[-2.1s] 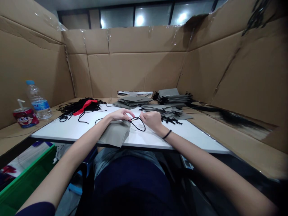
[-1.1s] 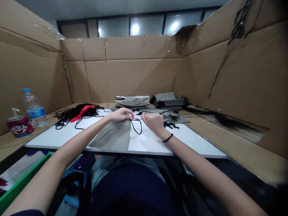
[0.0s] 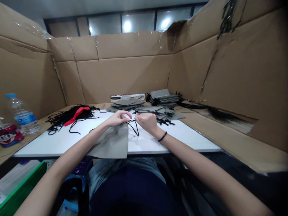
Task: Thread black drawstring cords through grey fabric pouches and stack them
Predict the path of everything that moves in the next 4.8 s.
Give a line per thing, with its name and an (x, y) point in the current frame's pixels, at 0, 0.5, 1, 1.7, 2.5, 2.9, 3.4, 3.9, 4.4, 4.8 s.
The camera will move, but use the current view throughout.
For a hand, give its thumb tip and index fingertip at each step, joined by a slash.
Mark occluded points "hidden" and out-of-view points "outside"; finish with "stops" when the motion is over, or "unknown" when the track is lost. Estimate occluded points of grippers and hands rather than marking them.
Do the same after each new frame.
grey fabric pouch: (112, 142) (112, 142) (113, 143) (114, 146) (114, 143) (112, 141) (115, 145) (119, 146) (129, 150) (136, 143)
black drawstring cord: (134, 127) (134, 129) (135, 128) (135, 128) (134, 126) (132, 125) (132, 125) (136, 126) (99, 146) (95, 149)
thin metal threading rod with red tape: (134, 121) (134, 121) (135, 122) (134, 122) (134, 120) (140, 118) (139, 119) (141, 119) (135, 123) (142, 118)
left hand: (131, 120)/(131, 119) (131, 122)/(132, 119) (129, 123)/(125, 126) (130, 126)/(127, 128) (129, 122)/(124, 126) (127, 122)/(121, 125) (130, 123)/(124, 126) (128, 123)/(121, 129) (132, 125)/(126, 130) (127, 123)/(121, 128)
right hand: (136, 114)/(140, 121) (136, 115)/(141, 122) (137, 115)/(143, 122) (135, 117)/(141, 124) (136, 114)/(142, 121) (151, 107)/(153, 115) (146, 110)/(148, 118) (147, 110)/(149, 117) (138, 115)/(142, 122) (146, 111)/(148, 118)

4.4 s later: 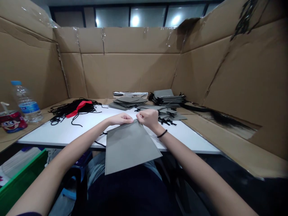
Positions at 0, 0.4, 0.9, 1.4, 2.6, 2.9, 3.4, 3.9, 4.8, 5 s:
grey fabric pouch: (129, 145) (137, 139) (142, 140) (141, 140) (146, 139) (147, 139) (146, 123) (142, 124) (143, 130) (146, 133)
black drawstring cord: (101, 139) (97, 142) (108, 142) (108, 142) (110, 143) (112, 143) (120, 131) (120, 130) (119, 134) (119, 138)
thin metal threading rod with red tape: (137, 120) (144, 116) (144, 116) (145, 116) (143, 116) (143, 116) (147, 109) (144, 107) (145, 110) (145, 113)
left hand: (135, 121)/(128, 126) (130, 120)/(123, 123) (132, 121)/(128, 124) (133, 119)/(128, 123) (136, 121)/(129, 124) (135, 118)/(130, 124) (124, 107)/(124, 109) (122, 105)/(117, 105) (121, 108)/(121, 110) (123, 117)/(120, 119)
right hand: (141, 113)/(144, 119) (149, 109)/(151, 116) (148, 110)/(154, 115) (149, 106)/(153, 115) (149, 107)/(153, 115) (149, 107)/(151, 116) (160, 103)/(159, 110) (159, 103)/(157, 111) (160, 102)/(163, 111) (161, 102)/(165, 111)

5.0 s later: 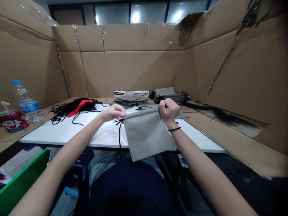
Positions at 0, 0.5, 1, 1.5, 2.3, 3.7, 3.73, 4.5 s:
grey fabric pouch: (148, 132) (147, 140) (150, 147) (150, 146) (139, 127) (141, 127) (141, 127) (141, 130)
black drawstring cord: (120, 137) (123, 144) hidden hidden (115, 129) (110, 122) (110, 123) (113, 125)
thin metal threading rod with red tape: (147, 111) (144, 119) (130, 156) (132, 158) (141, 106) (141, 106) (141, 106) (140, 109)
left hand: (124, 115)/(122, 117) (126, 127)/(124, 130) (133, 140)/(130, 144) (135, 141)/(131, 144) (114, 111)/(119, 107) (105, 105)/(105, 111) (106, 106)/(107, 112) (112, 114)/(110, 118)
right hand: (163, 100)/(167, 109) (163, 101)/(165, 110) (159, 104)/(158, 111) (158, 104)/(157, 112) (160, 100)/(163, 110) (158, 100)/(161, 110) (157, 101)/(161, 110) (155, 102)/(159, 111)

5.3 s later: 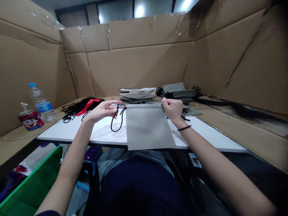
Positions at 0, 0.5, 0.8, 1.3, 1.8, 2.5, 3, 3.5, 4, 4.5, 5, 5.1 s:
grey fabric pouch: (148, 127) (147, 127) (147, 127) (147, 127) (147, 127) (148, 127) (147, 128) (148, 131) (148, 130) (149, 131) stops
black drawstring cord: (117, 122) (119, 122) (117, 122) (122, 121) (121, 118) (118, 115) (119, 117) (119, 120) (117, 118) (117, 119) (118, 122) (118, 122)
left hand: (118, 110)/(123, 104) (119, 107)/(125, 105) (120, 110)/(124, 108) (120, 109)/(123, 107) (115, 107)/(119, 105) (112, 103)/(115, 103) (121, 118)/(125, 107) (121, 120)/(129, 110) (122, 114)/(127, 108) (122, 109)/(125, 111) (122, 112)/(128, 112) (123, 114)/(129, 112)

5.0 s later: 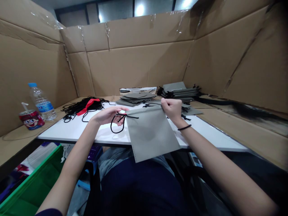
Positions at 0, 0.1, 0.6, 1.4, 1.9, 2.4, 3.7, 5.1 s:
grey fabric pouch: (150, 132) (150, 132) (151, 134) (151, 137) (154, 139) (157, 143) (150, 140) (147, 131)
black drawstring cord: (119, 122) (119, 122) (118, 126) (117, 129) (117, 132) (118, 131) (119, 131) (118, 120)
thin metal threading rod with red tape: (148, 109) (148, 109) (147, 111) (147, 113) (147, 114) (150, 112) (155, 108) (160, 104)
left hand: (122, 111)/(129, 111) (123, 113)/(129, 112) (125, 117)/(129, 117) (131, 115)/(120, 121) (132, 119)/(118, 124) (132, 118)/(118, 124) (130, 120)/(115, 124) (118, 122)/(121, 126)
right hand: (162, 99)/(169, 109) (162, 99)/(170, 109) (160, 100)/(168, 109) (158, 102)/(167, 111) (157, 102)/(167, 111) (162, 102)/(170, 109) (160, 99)/(168, 107) (166, 98)/(173, 106)

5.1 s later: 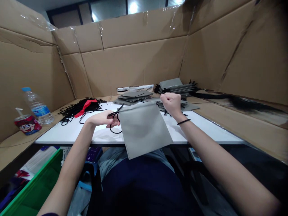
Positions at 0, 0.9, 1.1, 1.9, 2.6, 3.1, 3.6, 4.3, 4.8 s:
grey fabric pouch: (144, 129) (142, 132) (144, 133) (149, 135) (123, 130) (112, 128) (95, 121) (98, 124) hidden
black drawstring cord: (115, 121) (111, 125) (111, 125) (113, 127) (88, 116) (79, 111) (119, 88) (124, 99) hidden
thin metal threading rod with red tape: (156, 101) (154, 102) (155, 102) (156, 101) (164, 99) (167, 97) (180, 84) (147, 112) (160, 118)
left hand: (114, 122)/(117, 126) (120, 107)/(111, 116) (120, 108)/(110, 118) (122, 111)/(113, 123) (101, 105)/(91, 117) (86, 103)/(77, 112) (67, 102)/(61, 110) (72, 103)/(66, 109) unknown
right hand: (162, 95)/(169, 103) (159, 98)/(167, 105) (162, 98)/(169, 104) (160, 95)/(168, 103) (172, 93)/(180, 100) (176, 93)/(180, 100) (190, 87)/(186, 95) (147, 107)/(151, 115) (139, 118)/(138, 118)

